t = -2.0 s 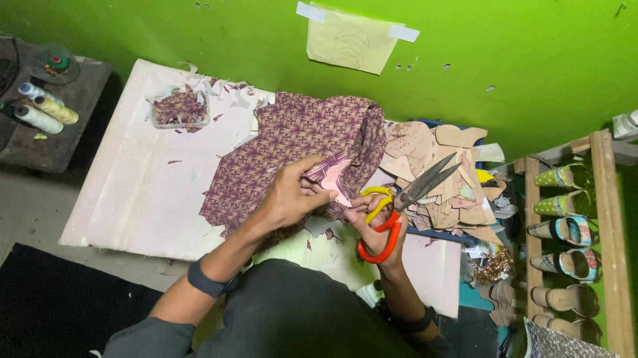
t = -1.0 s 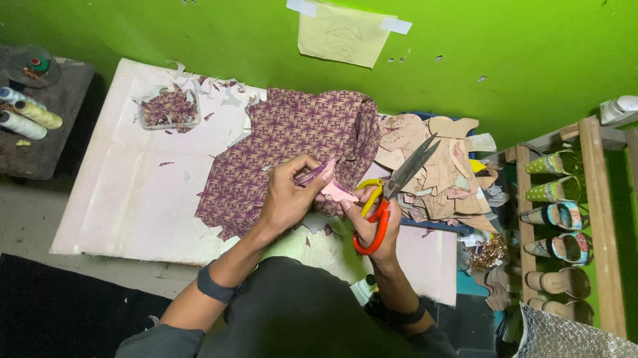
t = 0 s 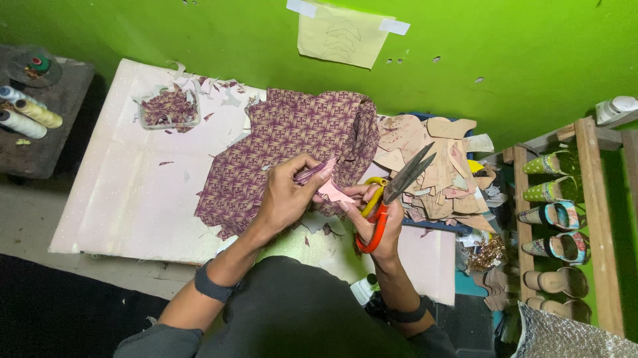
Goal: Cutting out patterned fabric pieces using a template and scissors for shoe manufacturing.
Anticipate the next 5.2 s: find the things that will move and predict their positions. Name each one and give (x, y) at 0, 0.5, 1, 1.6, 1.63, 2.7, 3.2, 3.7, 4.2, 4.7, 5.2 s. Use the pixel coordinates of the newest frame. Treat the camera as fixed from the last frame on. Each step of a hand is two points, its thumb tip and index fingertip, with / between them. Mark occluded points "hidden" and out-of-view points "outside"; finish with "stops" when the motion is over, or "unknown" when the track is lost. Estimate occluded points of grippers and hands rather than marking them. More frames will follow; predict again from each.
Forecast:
scissors with orange and yellow handles: (389, 194) (392, 188) (395, 182) (398, 175) (401, 174) (368, 202) (347, 215) stops
pink template with patterned fabric piece: (328, 186) (328, 186) (332, 177) (345, 189) (346, 190) (319, 161) (315, 157) (317, 161) (318, 163) stops
left hand: (328, 173)/(326, 172) (327, 173)/(325, 169) (336, 192)/(330, 162) (339, 200)/(338, 176) (340, 201)/(338, 177) (315, 179)/(324, 149) (310, 174)/(319, 142) (310, 178)/(323, 147) (312, 179)/(325, 149) (311, 180)/(323, 147) (318, 184)/(327, 148)
right hand: (346, 206)/(365, 199) (346, 204)/(363, 196) (351, 199)/(369, 192) (355, 190)/(371, 185) (356, 189)/(373, 184) (358, 220)/(358, 217) (357, 243)/(347, 238) (358, 241)/(347, 238) (360, 244)/(352, 238) (357, 247)/(357, 241) (357, 249)/(353, 241)

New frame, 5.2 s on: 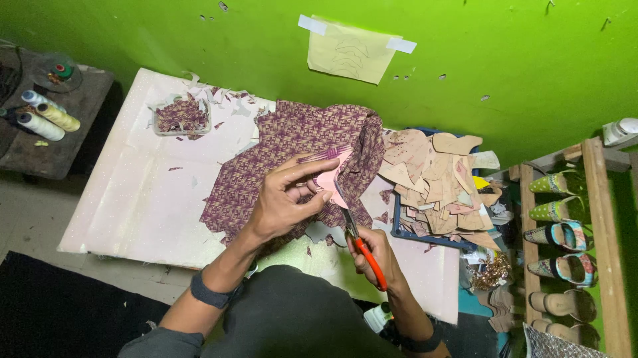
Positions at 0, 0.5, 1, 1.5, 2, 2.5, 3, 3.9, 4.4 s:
scissors with orange and yellow handles: (351, 226) (352, 225) (357, 240) (355, 250) stops
pink template with patterned fabric piece: (328, 176) (332, 181) (315, 187) (303, 209) (304, 214) (302, 215) (307, 221) (313, 222) (313, 222)
left hand: (323, 195)/(333, 162) (328, 200)/(338, 164) (303, 195)/(321, 166) (281, 214)/(323, 210) (284, 218)/(325, 222) (283, 224)/(324, 223) (288, 227)/(329, 228) (294, 228)/(334, 231) (295, 228)/(335, 232)
right hand: (360, 261)/(357, 254) (360, 261)/(355, 252) (383, 271)/(366, 260) (389, 283)/(362, 267) (387, 284)/(359, 266) (381, 283)/(359, 268) (389, 286)/(360, 271) stops

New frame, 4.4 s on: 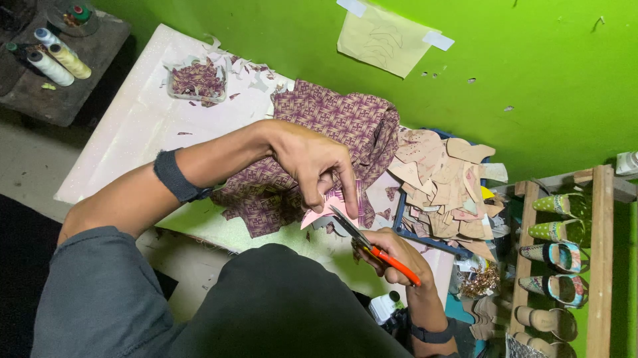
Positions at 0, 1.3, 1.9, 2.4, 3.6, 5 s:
scissors with orange and yellow handles: (361, 239) (362, 235) (362, 233) (392, 203) (353, 206) (344, 205)
pink template with patterned fabric piece: (330, 204) (333, 202) (337, 195) (339, 166) (324, 152) (332, 160)
left hand: (311, 207)/(350, 217) (314, 213)/(352, 216) (312, 209)/(354, 207) (335, 191)/(349, 156) (325, 175)/(326, 133) (337, 183)/(335, 140)
right hand: (397, 276)/(363, 259) (400, 272)/(361, 257) (404, 275)/(368, 253) (360, 217)/(375, 214) (354, 238)/(354, 221) (336, 235)/(329, 186)

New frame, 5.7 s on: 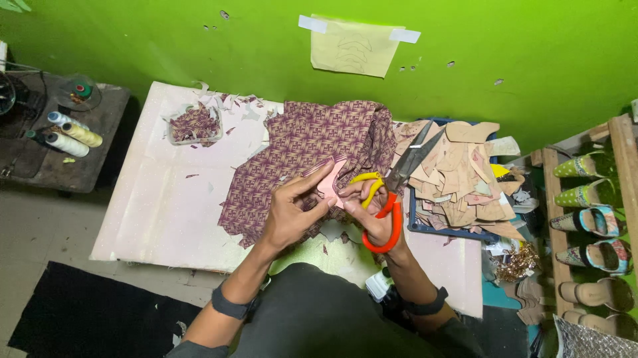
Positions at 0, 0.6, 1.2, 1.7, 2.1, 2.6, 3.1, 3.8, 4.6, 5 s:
scissors with orange and yellow handles: (393, 180) (378, 179) (369, 191) (347, 213) (347, 213) (346, 211) (378, 189) (397, 180) stops
pink template with patterned fabric piece: (329, 181) (338, 191) (320, 180) (318, 174) (321, 174) (318, 175) (320, 177) (332, 190) stops
left hand: (333, 202)/(329, 162) (339, 210)/(322, 179) (319, 187)/(302, 162) (320, 182)/(301, 160) (321, 181)/(297, 160) (323, 180)/(298, 163) (326, 184)/(308, 154) (327, 190)/(320, 188) (330, 194)/(320, 191) (324, 189)/(321, 179)
right hand: (351, 205)/(362, 196) (342, 190)/(358, 188) (344, 212)/(355, 208) (343, 245)/(344, 223) (340, 245)/(355, 224) (339, 243)/(349, 226) (345, 212)/(360, 201) (356, 192)/(372, 191) stops

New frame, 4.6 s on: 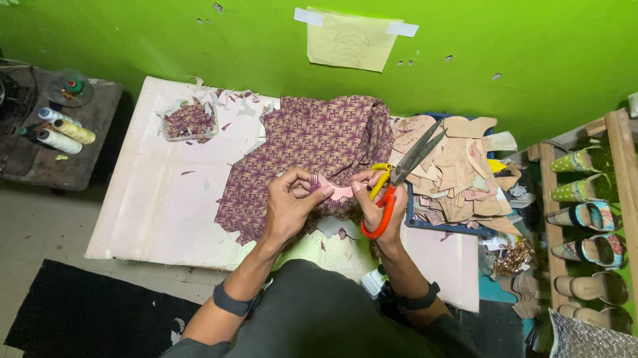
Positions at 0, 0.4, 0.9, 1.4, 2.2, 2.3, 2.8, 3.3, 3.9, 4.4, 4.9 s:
scissors with orange and yellow handles: (398, 175) (396, 175) (400, 174) (402, 175) (395, 174) (397, 173) (379, 173) stops
pink template with patterned fabric piece: (333, 189) (332, 187) (335, 191) (339, 193) (339, 193) (337, 194) (339, 205) (336, 195) (335, 188) (333, 178) (330, 176)
left hand: (329, 189)/(319, 186) (323, 184)/(319, 174) (323, 185)/(324, 173) (328, 190)/(325, 181) (324, 188)/(322, 182) (325, 191)/(322, 182) (338, 203)/(336, 183) (334, 195)/(334, 179) (333, 196)/(334, 182) (333, 194)/(331, 178) (333, 191)/(327, 175)
right hand: (357, 185)/(371, 183) (355, 187)/(371, 185) (356, 188)/(373, 182) (358, 186)/(375, 183) (356, 185)/(372, 182) (355, 185)/(373, 180) (345, 190)/(361, 185) (344, 189)/(361, 184) (341, 191)/(362, 183) (342, 189)/(361, 185) (341, 185)/(360, 182)

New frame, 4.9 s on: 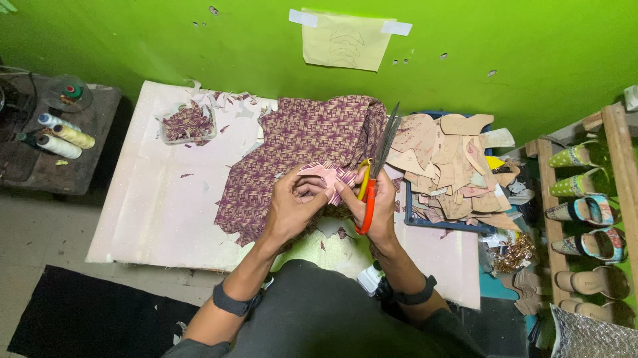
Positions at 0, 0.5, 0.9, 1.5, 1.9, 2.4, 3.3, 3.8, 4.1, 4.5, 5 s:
scissors with orange and yellow handles: (375, 170) (369, 173) (372, 171) (338, 201) (340, 194) (339, 194) (347, 198) stops
pink template with patterned fabric piece: (328, 176) (314, 160) (318, 160) (302, 148) (308, 149) (308, 151) (311, 150) (312, 154) (308, 152) (314, 158) (312, 161)
left hand: (330, 191)/(325, 175) (322, 174)/(313, 158) (326, 173)/(317, 159) (311, 158)/(301, 146) (319, 163)/(309, 153) (319, 161)/(310, 155) (321, 163)/(314, 152) (324, 168)/(317, 152) (319, 167)/(311, 153) (325, 174)/(319, 156) (323, 176)/(321, 160)
right hand: (338, 185)/(358, 181) (333, 191)/(352, 184) (337, 184)/(353, 180) (342, 229)/(333, 226) (338, 223)/(339, 217) (336, 221)/(338, 216) (346, 227)/(352, 221) (341, 226)/(347, 223) (345, 228)/(350, 222) (348, 228)/(347, 222) (356, 230)/(357, 226)

